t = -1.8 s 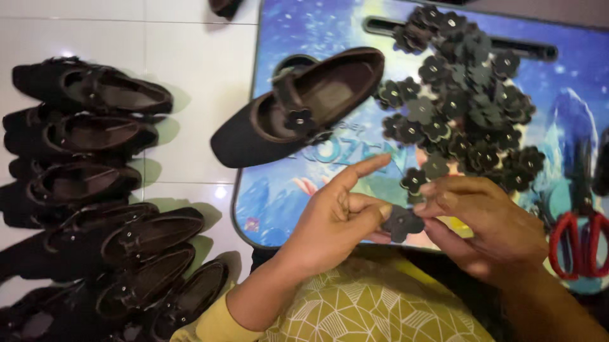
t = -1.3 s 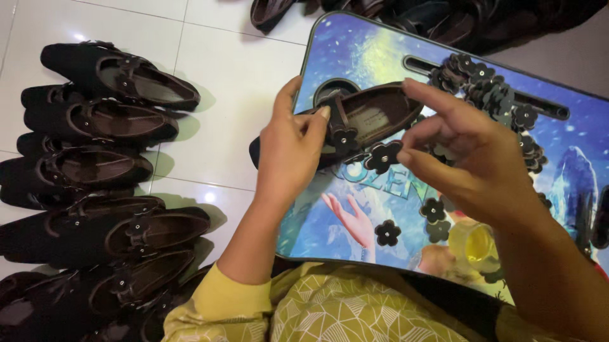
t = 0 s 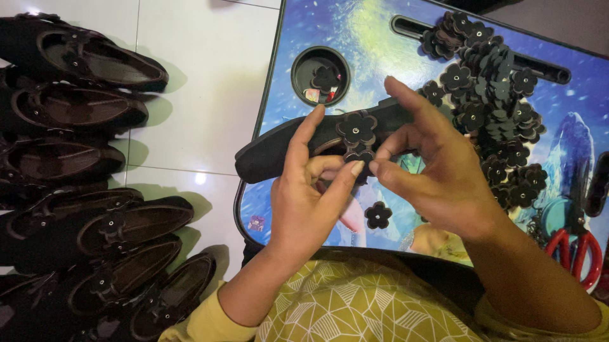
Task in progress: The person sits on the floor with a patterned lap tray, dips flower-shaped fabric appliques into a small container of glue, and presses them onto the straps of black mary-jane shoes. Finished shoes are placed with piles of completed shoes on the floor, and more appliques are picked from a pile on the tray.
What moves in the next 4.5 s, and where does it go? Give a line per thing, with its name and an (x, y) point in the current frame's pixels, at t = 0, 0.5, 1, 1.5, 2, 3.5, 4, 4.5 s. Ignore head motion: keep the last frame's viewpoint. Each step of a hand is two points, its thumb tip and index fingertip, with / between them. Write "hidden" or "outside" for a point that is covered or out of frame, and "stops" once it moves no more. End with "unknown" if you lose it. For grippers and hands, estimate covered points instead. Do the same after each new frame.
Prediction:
black mary-jane shoe: (335, 141) (334, 142) (329, 130) (329, 123) (330, 108) stops
black flower applique: (362, 168) (361, 169) (353, 152) (348, 132) (332, 124) (350, 100) (347, 102) (345, 103)
left hand: (357, 169)/(312, 109) (355, 168)/(315, 109) (347, 147)/(317, 93) (341, 129)/(317, 79) (314, 95)/(289, 57) (340, 102)/(290, 11) (343, 107)/(290, 12) (341, 109)/(290, 13)
right hand: (376, 171)/(392, 86) (373, 174)/(388, 91) (363, 164)/(385, 71) (358, 151)/(398, 52) (357, 132)/(395, 34) (368, 103)/(408, 13) (367, 103)/(403, 19) (362, 102)/(400, 20)

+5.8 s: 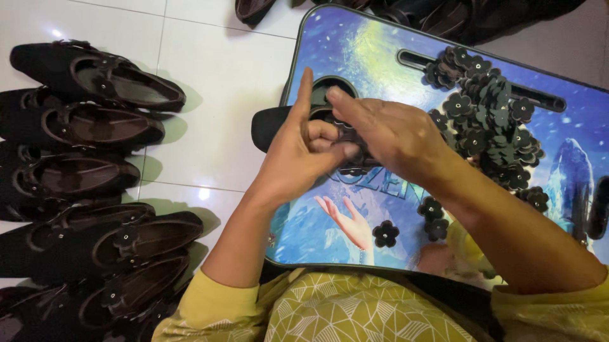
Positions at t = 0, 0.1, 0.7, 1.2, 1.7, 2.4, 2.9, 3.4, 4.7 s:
black mary-jane shoe: (343, 135) (342, 136) (343, 131) (348, 140) (354, 137) (349, 118) (357, 133) (379, 102) hidden
black flower applique: (350, 149) (349, 149) (359, 123) (359, 123) (358, 121) (355, 117) (353, 115) (383, 116) hidden
left hand: (349, 150)/(304, 70) (349, 151)/(313, 73) (348, 111)/(326, 32) (358, 123)/(325, 44) (328, 123)/(330, 80) (331, 152)/(290, 97) (339, 136)/(277, 96) (320, 103)/(253, 72) (81, 148)/(58, 138)
right hand: (354, 128)/(336, 93) (357, 124)/(336, 95) (373, 152)/(431, 50) (363, 155)/(435, 67) (370, 140)/(394, 75) (336, 135)/(309, 100) (373, 148)/(450, 42) (405, 100)/(415, 79) unknown

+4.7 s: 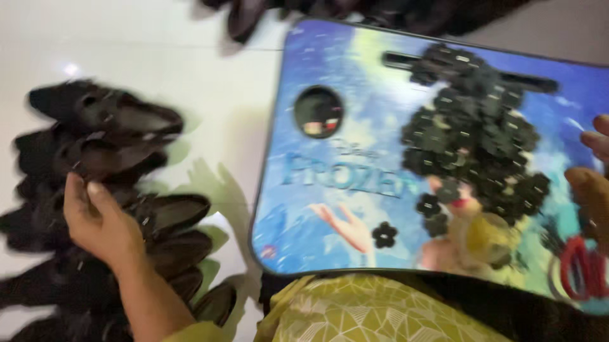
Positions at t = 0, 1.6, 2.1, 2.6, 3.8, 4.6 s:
black mary-jane shoe: hidden outside outside (247, 0) (315, 107) (346, 104)
black mary-jane shoe: hidden outside outside outside (268, 62) (292, 67)
left hand: (93, 178)/(72, 171) (246, 7)/outside (231, 12)/outside (201, 1)/outside (266, 121)/(253, 96) (398, 155)/(401, 131)

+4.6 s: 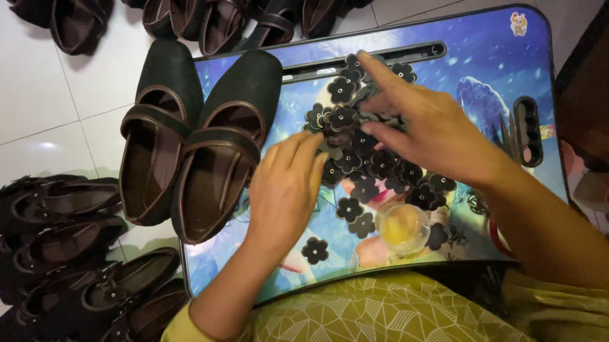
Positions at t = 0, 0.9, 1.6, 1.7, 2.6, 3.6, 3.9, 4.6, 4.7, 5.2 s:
black flower applique: hidden hidden hidden hidden (336, 176) (330, 208) (328, 198) (336, 202) (340, 202) (381, 229)
left hand: (324, 158)/(318, 135) (330, 140)/(319, 132) (340, 142)/(333, 123) (330, 135)/(330, 126) (339, 185)/(331, 156) (329, 207)/(330, 201) (325, 205)/(321, 193) (327, 209)/(319, 181) (331, 212)/(322, 180) (365, 241)/(364, 194)
right hand: (367, 132)/(366, 53) (383, 153)/(409, 59) (451, 128)/(516, 53) (445, 159)/(497, 84) (401, 244)/(412, 212) (383, 250)/(395, 217) (383, 254)/(397, 221) (387, 282)/(406, 246) (386, 287)/(406, 251) (413, 252)/(396, 240)

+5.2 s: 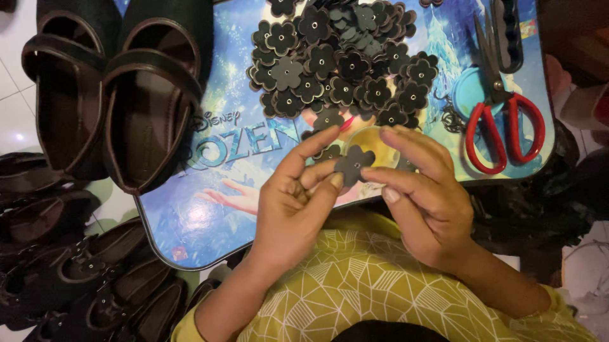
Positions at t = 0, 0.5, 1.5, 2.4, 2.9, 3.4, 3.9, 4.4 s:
black mary-jane shoe: (157, 84) (157, 84) (157, 84) (179, 71) (225, 112) (219, 119) (224, 116) (227, 115)
black flower applique: (354, 165) (359, 173) (355, 178) (299, 168) (260, 160) (257, 162) (257, 161) (252, 155)
left hand: (338, 179)/(334, 130) (342, 180)/(322, 121) (332, 180)/(316, 117) (238, 85)/(220, 85) (264, 177)/(257, 140) (270, 171)/(266, 151) (260, 164)/(264, 147) (255, 158)/(261, 156)
right hand: (390, 185)/(370, 174) (393, 184)/(375, 173) (396, 170)/(397, 155) (347, 113)/(338, 35) (289, 152)/(244, 84) (283, 156)/(241, 104) (279, 151)/(239, 104) (275, 150)/(238, 98)

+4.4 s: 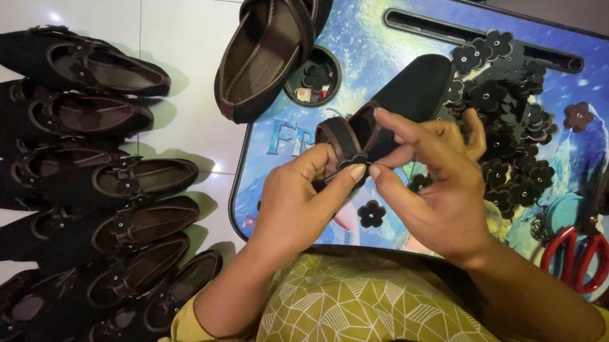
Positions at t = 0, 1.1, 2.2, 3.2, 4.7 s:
black mary-jane shoe: (376, 128) (350, 144) (349, 144) (329, 108) (329, 108)
black flower applique: (355, 168) (334, 154) (327, 163) (346, 143) (346, 143)
black flower applique: hidden hidden hidden (446, 122) (437, 207)
left hand: (357, 172)/(353, 171) (337, 162)/(332, 150) (331, 158)/(316, 163) (431, 141)/(444, 121) (423, 196)/(435, 176)
right hand: (374, 174)/(381, 117) (511, 234)/(593, 178) (533, 237)/outside (410, 240)/(436, 212) (463, 262)/(460, 248)

